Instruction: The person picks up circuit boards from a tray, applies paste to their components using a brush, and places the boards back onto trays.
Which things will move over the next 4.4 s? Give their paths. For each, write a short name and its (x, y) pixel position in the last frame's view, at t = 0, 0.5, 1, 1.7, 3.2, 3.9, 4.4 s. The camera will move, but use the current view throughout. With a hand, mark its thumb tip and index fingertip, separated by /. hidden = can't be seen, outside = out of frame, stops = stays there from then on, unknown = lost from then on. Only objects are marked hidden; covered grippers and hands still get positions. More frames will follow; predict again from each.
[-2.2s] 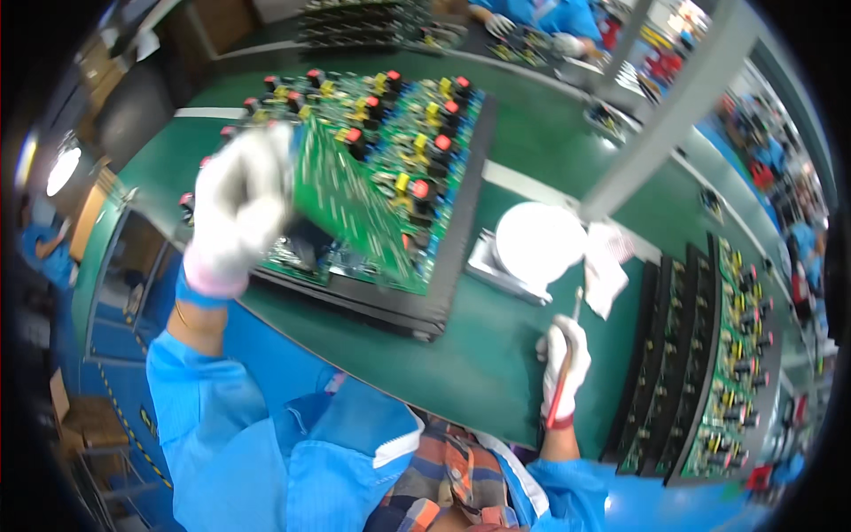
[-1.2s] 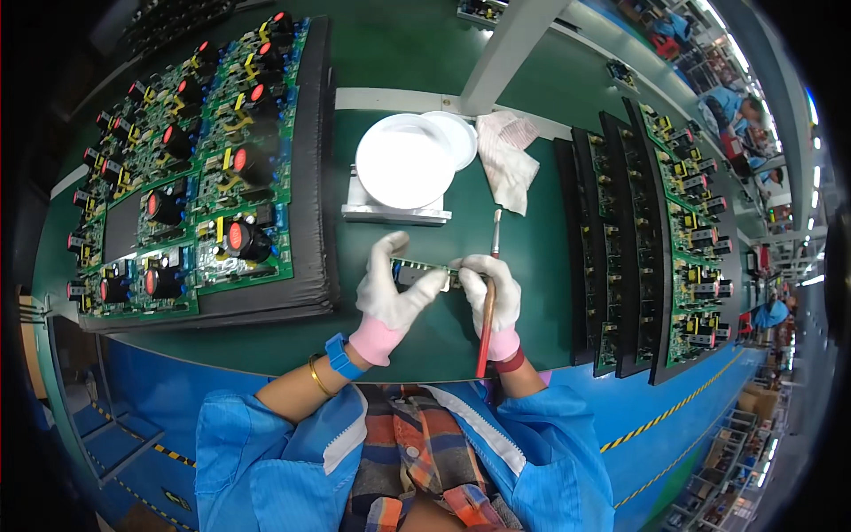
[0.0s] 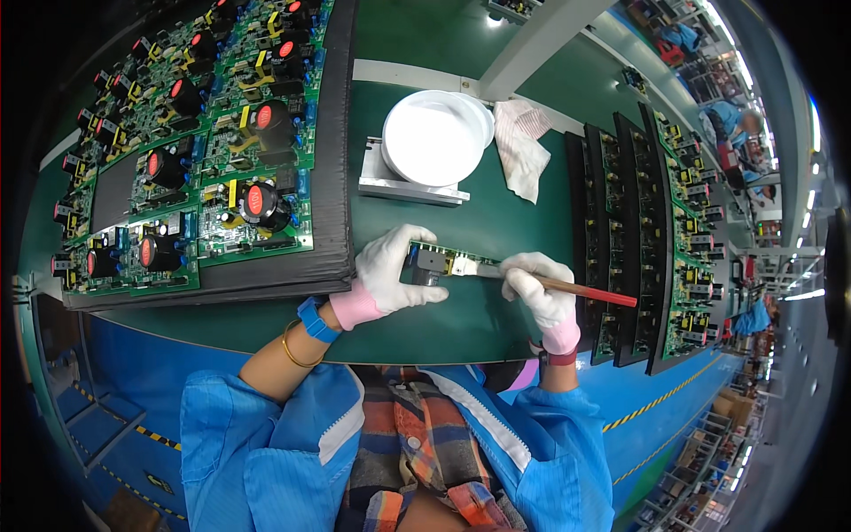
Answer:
red-handled paste brush: (552, 283) (505, 343) (555, 325) (575, 273) (523, 263) (496, 251) (493, 266)
green circuit board: (448, 263) (449, 263) (450, 262) hidden (180, 178) (117, 189) (114, 188)
green circuit board: (102, 262) (102, 262) (102, 262) (102, 262) (102, 262) (102, 262) (74, 250)
right hand: (509, 278)/(501, 274) (456, 288)/(472, 285) (494, 302)/(501, 296) (536, 262)/(526, 261) (508, 222)/(503, 211) (478, 224)/(474, 214) (474, 241)/(473, 230)

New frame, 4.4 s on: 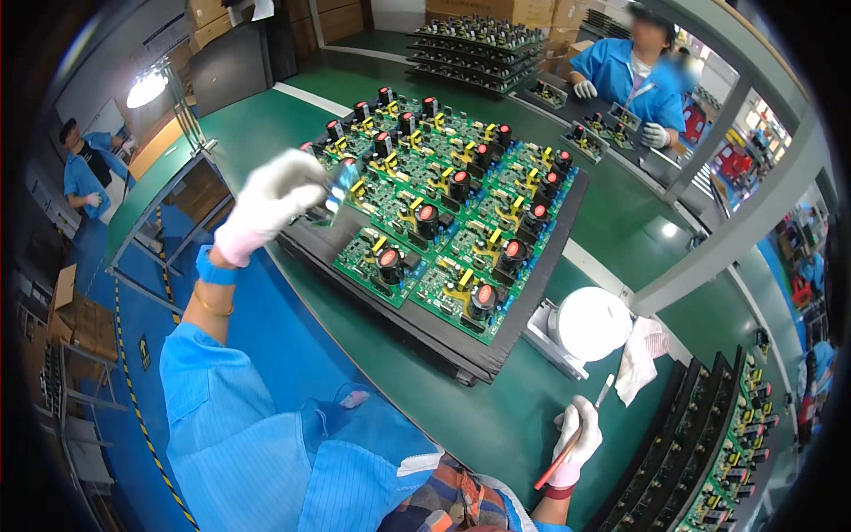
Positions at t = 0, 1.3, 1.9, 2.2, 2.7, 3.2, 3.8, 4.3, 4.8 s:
red-handled paste brush: (574, 434) (567, 449) (630, 419) (654, 373) (653, 347) (611, 454) (614, 453) (548, 479) (629, 458)
green circuit board: (332, 194) (540, 405) (546, 417) (551, 418) (550, 418) (548, 405) stops
left hand: (318, 194)/(321, 181) (549, 418)/(537, 375) (529, 438)/(546, 391) (531, 443)/(546, 393) (530, 442)/(546, 393) (531, 429)/(541, 380) stops
right hand: (573, 409)/(576, 401) (562, 424)/(568, 419) (616, 395)/(616, 382) (625, 351)/(619, 350) (610, 340)/(608, 352) (585, 440)/(581, 435) (588, 431)/(585, 429) (544, 429)/(553, 430) (603, 439)/(597, 436)

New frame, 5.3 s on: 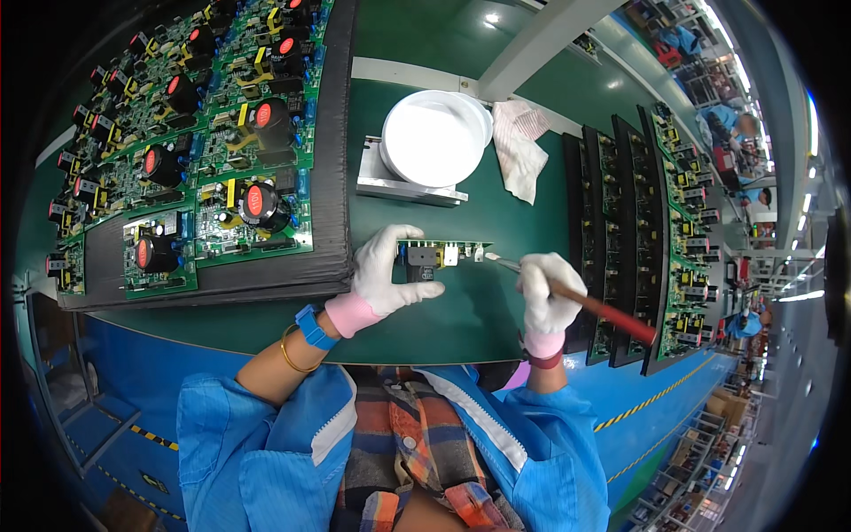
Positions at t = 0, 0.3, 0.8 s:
red-handled paste brush: (572, 295) (516, 327) (566, 336)
right hand: (518, 270)/(522, 267) (472, 274)/(489, 274) (520, 296)/(525, 300)

